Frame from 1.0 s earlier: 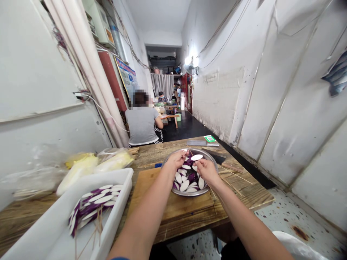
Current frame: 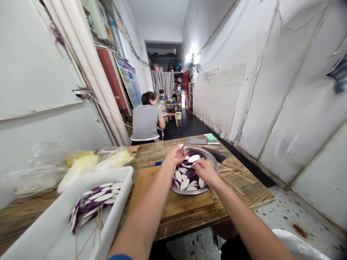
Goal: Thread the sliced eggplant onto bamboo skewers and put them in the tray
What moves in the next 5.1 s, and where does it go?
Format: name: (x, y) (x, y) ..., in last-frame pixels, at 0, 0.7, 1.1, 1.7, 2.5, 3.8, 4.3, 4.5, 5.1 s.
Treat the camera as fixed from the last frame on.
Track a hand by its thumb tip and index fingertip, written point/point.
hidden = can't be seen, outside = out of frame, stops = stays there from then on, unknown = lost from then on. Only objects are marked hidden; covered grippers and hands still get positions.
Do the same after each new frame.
bamboo skewer with eggplant slices: (194, 159) (193, 160) (194, 160) (194, 160) (195, 160) (199, 156) (209, 152) (208, 152) (199, 155)
oval eggplant slice: (182, 147) (181, 148) (181, 148) (183, 148) (185, 148) (196, 152) (205, 146) (204, 146) (194, 151)
left hand: (180, 145)/(182, 146) (180, 146)/(181, 145) (181, 146)/(181, 146) (182, 146)/(183, 146) (185, 148)/(185, 147) (197, 150)/(198, 152) (199, 169)/(200, 167) (196, 174)/(196, 171) (189, 149)/(189, 148)
right hand: (194, 164)/(192, 169) (194, 165)/(191, 170) (194, 165)/(191, 170) (195, 165)/(191, 170) (196, 165)/(191, 170) (200, 160)/(196, 164) (207, 154)/(203, 156) (206, 154)/(203, 157) (198, 159)/(196, 163)

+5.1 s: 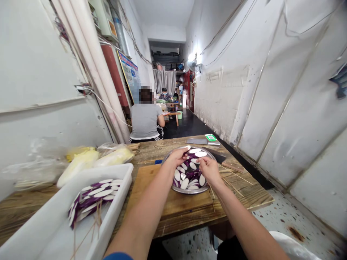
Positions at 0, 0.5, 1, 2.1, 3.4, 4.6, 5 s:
bamboo skewer with eggplant slices: (200, 155) (195, 158) (197, 157) (196, 157) (200, 155) (194, 160) (194, 160)
oval eggplant slice: (195, 151) (189, 155) (191, 154) (190, 154) (195, 151) (188, 158) (189, 158)
left hand: (190, 149)/(189, 148) (183, 144)/(185, 144) (185, 144)/(183, 146) (184, 144)/(183, 143) (190, 156)/(190, 154) (181, 147)/(182, 145) (181, 146)/(182, 145)
right hand: (199, 158)/(196, 162) (196, 162)/(192, 167) (196, 162)/(193, 166) (196, 162)/(193, 166) (199, 159)/(195, 162) (195, 165)/(191, 170) (195, 165)/(191, 170)

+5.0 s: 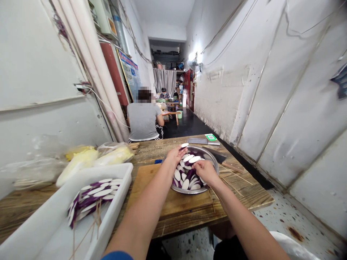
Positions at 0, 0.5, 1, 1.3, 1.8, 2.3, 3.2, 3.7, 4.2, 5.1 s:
bamboo skewer with eggplant slices: (194, 160) (195, 160) (195, 160) (196, 160) (197, 159) (197, 155) (200, 153) (198, 154) (200, 153) (201, 153)
oval eggplant slice: (189, 157) (189, 157) (189, 157) (190, 156) (192, 155) (191, 152) (195, 147) (193, 148) (195, 147) (196, 148)
oval eggplant slice: (185, 145) (186, 146) (188, 146) (189, 146) (193, 148) (194, 147) (197, 143) (195, 144) (197, 143) (199, 143)
left hand: (182, 146)/(182, 145) (183, 147)/(184, 145) (184, 147)/(186, 145) (186, 148)/(187, 145) (190, 149)/(192, 146) (191, 147)/(193, 146) (199, 150)/(200, 151) (195, 146)/(197, 149) (197, 147)/(199, 150) (204, 155)/(201, 156)
right hand: (195, 165)/(191, 169) (196, 165)/(191, 169) (197, 164)/(192, 169) (197, 163)/(192, 168) (198, 162)/(194, 166) (197, 160)/(194, 164) (200, 158)/(196, 162) stops

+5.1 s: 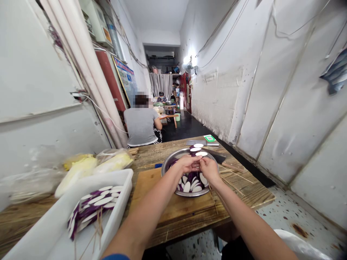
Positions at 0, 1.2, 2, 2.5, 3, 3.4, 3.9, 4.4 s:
bamboo skewer with eggplant slices: (201, 155) (206, 151) (193, 157) (192, 158) (191, 160) (191, 160) stops
oval eggplant slice: (196, 149) (202, 145) (187, 155) (186, 156) (185, 158) (185, 158) (185, 157) (187, 156)
oval eggplant slice: (198, 145) (205, 142) (188, 149) (187, 150) (186, 152) (186, 152) (187, 151) (188, 149)
left hand: (203, 156)/(201, 158) (200, 166)/(196, 166) unknown
right hand: (201, 160)/(197, 164) (205, 157)/(199, 156) (196, 165)/(192, 168) (195, 166)/(192, 169) (194, 167)/(191, 171) (194, 167)/(191, 171) (194, 166)/(191, 170) (196, 165)/(192, 168)

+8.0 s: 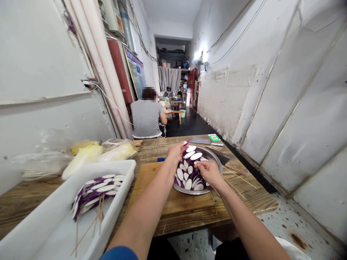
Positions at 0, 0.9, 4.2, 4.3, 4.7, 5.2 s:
bare bamboo skewer: hidden hidden hidden hidden (241, 167) (223, 159)
oval eggplant slice: hidden hidden (201, 161) (201, 160) (198, 151) hidden
left hand: (186, 142)/(184, 142) (189, 144)/(189, 143) (203, 159)/(203, 159) (204, 158)/(203, 158) (198, 149)/(197, 150) (199, 175)/(198, 175)
right hand: (198, 164)/(194, 168) (199, 163)/(195, 167) (238, 181)/(239, 179) (239, 181)/(239, 179) (241, 173)/(235, 173) (223, 162)/(217, 163)

